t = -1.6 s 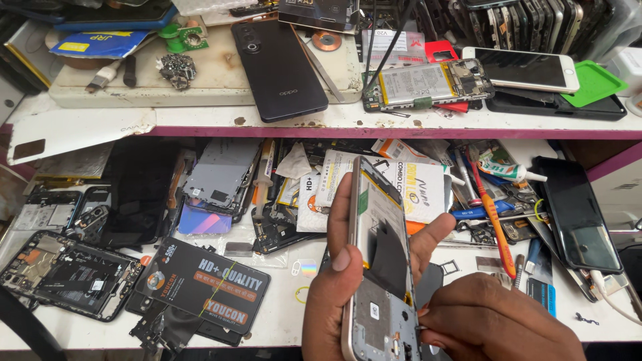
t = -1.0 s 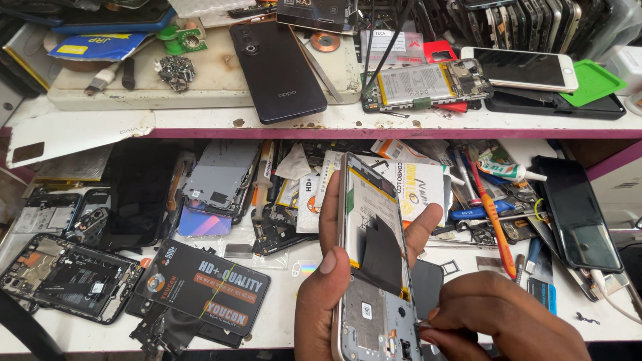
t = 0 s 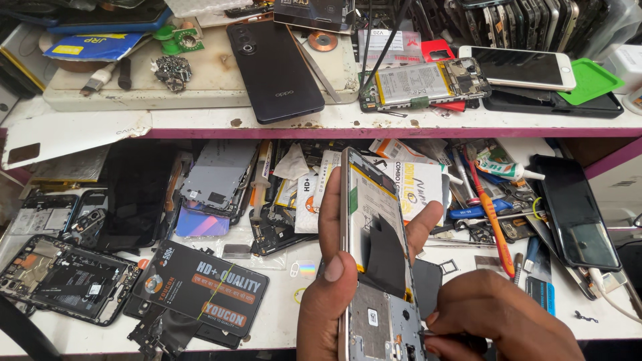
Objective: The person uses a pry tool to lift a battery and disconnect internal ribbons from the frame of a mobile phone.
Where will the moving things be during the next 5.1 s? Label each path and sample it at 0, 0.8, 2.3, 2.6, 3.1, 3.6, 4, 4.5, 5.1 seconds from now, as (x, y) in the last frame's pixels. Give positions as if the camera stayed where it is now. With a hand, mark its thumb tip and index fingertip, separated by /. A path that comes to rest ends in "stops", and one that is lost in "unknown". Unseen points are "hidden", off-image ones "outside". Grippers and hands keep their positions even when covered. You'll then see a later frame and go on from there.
metal pry tool: (429, 333) hidden hidden (427, 341) hidden hidden hidden (414, 349) (420, 348)
left hand: (341, 253)/(344, 163) (338, 253)/(343, 163) (334, 258)/(338, 166) (336, 256)/(336, 167) (324, 257)/(327, 166) (341, 255)/(336, 169) (343, 259)/(334, 172) (337, 261)/(334, 171) (337, 261)/(330, 169)
right hand: (429, 341)/(439, 322) (426, 339)/(436, 326) (426, 348)/(436, 334) (427, 347)/(438, 330) (436, 353)/(441, 332) (421, 353)/(437, 340) (421, 360)/(436, 351) (419, 356)/(426, 339) (420, 360)/(435, 340)

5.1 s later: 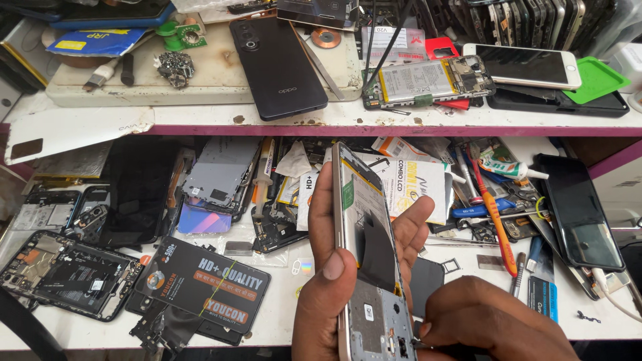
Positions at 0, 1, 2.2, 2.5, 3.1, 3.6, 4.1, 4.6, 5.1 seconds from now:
opened phone with exposed battery: (370, 257) (367, 255) (364, 255) (362, 253) (352, 249) (362, 253) (373, 252) stops
metal pry tool: (421, 344) (421, 345) hidden hidden hidden outside outside stops
left hand: (339, 256)/(332, 164) (336, 252)/(329, 162) (335, 255)/(321, 162) (333, 257)/(318, 163) (319, 244)/(312, 164) (326, 238)/(320, 169) (334, 233)/(330, 168) (339, 238)/(334, 164) (334, 238)/(329, 166)
right hand: (421, 356)/(436, 336) (423, 352)/(432, 336) (423, 353)/(436, 338) (430, 345)/(428, 330) (634, 244)/outside (598, 252)/(616, 223) (601, 254)/(621, 227) (605, 253)/(623, 226) (611, 258)/(627, 221)

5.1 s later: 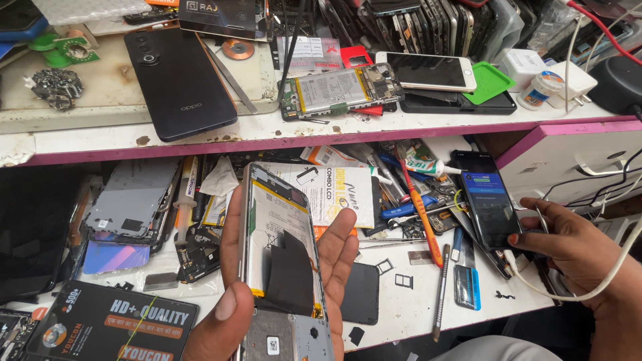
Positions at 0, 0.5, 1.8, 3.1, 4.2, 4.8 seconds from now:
metal pry tool: (542, 220) (542, 215) (536, 212) (542, 201) (545, 201) hidden
right hand: (514, 242)/(524, 208) (515, 231)/(521, 201) (509, 235)/(517, 195) (527, 211)/(520, 191) (534, 206)/(526, 177) (509, 195)/(504, 152)

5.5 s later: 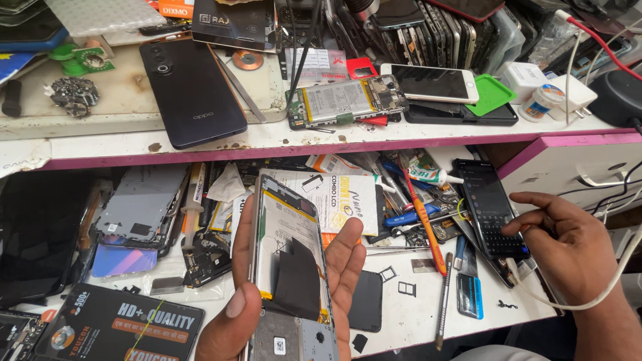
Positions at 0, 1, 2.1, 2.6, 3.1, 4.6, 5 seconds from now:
right hand: (533, 234)/(515, 201) (524, 236)/(505, 203) (503, 218)/(528, 170) (492, 210)/(529, 161) (531, 208)/(540, 170) (549, 234)/(529, 214) (549, 232)/(529, 212)

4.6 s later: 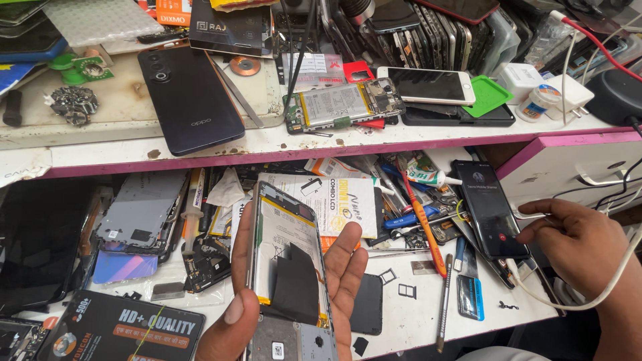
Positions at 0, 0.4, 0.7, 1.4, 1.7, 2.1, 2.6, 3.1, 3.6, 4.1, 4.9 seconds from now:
opened phone with exposed battery: (290, 287) (286, 287) (289, 284) (291, 284) (291, 281) (253, 280) (262, 282) (263, 284) (264, 283) (259, 284) (249, 284)
metal pry tool: (532, 216) (533, 216) (535, 218) (480, 284) (423, 254) (367, 325) (369, 332) (369, 333) (369, 329) (365, 334) (358, 335)
small razor blade: (423, 268) (423, 268) (423, 268) (423, 268) (423, 268) (423, 268) (423, 268) (416, 273) (425, 273) (409, 343) (402, 359)
left hand: (240, 291)/(254, 205) (232, 283)/(251, 204) (223, 276)/(267, 203) (227, 276)/(267, 204) (229, 267)/(288, 210) (195, 283)/(274, 216) (203, 285)/(282, 214) (206, 287)/(276, 222) (207, 284)/(274, 220) (201, 288)/(279, 215) (180, 284)/(225, 198)
right hand: (548, 234)/(528, 214) (548, 233)/(528, 213) (578, 222)/(564, 192) (513, 267)/(492, 222) (430, 274)/(429, 243) (426, 306)/(416, 276) (417, 281)/(418, 269) (417, 281)/(418, 269) (430, 263)/(438, 263) (422, 334)/(423, 317) (415, 350)/(428, 338)

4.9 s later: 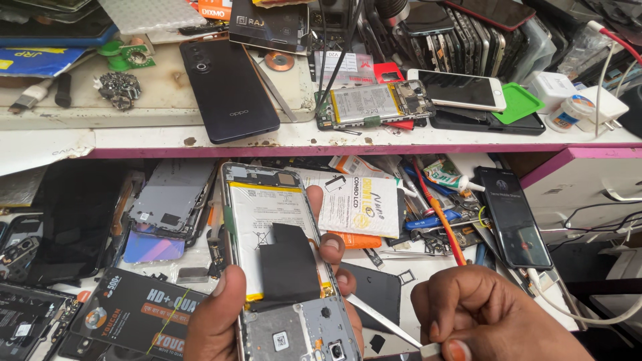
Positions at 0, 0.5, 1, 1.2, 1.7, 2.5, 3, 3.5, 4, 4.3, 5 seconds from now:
opened phone with exposed battery: (284, 269) (253, 264) (276, 264) (272, 264) (275, 263) (270, 262) (275, 262) (275, 265) (271, 266) (269, 267) (119, 276)
metal pry tool: (389, 324) (377, 307) (383, 315) (381, 318) (381, 327) (386, 307) (387, 310) (387, 312) (383, 304) (379, 312) (278, 272)
small razor blade: (430, 351) (458, 310) (430, 336) (431, 343) (434, 314) (436, 273) stops
left hand: (227, 262)/(260, 185) (190, 263)/(235, 175) (222, 262)/(300, 207) (217, 261)/(297, 212) (214, 259)/(302, 205) (213, 258)/(293, 207) (217, 261)/(298, 211) (221, 266)/(298, 207) (222, 264)/(249, 192) (220, 261)/(260, 193) (34, 265)/(137, 187)
right hand: (439, 346)/(452, 335) (482, 302)/(460, 292) (443, 317)/(440, 311) (445, 324)/(442, 319) (470, 356)/(473, 341) (470, 260)/(469, 253) (556, 263)/(547, 221) (548, 250)/(545, 210) (405, 332)/(417, 302) (411, 336)/(420, 310) (516, 340)/(466, 282)

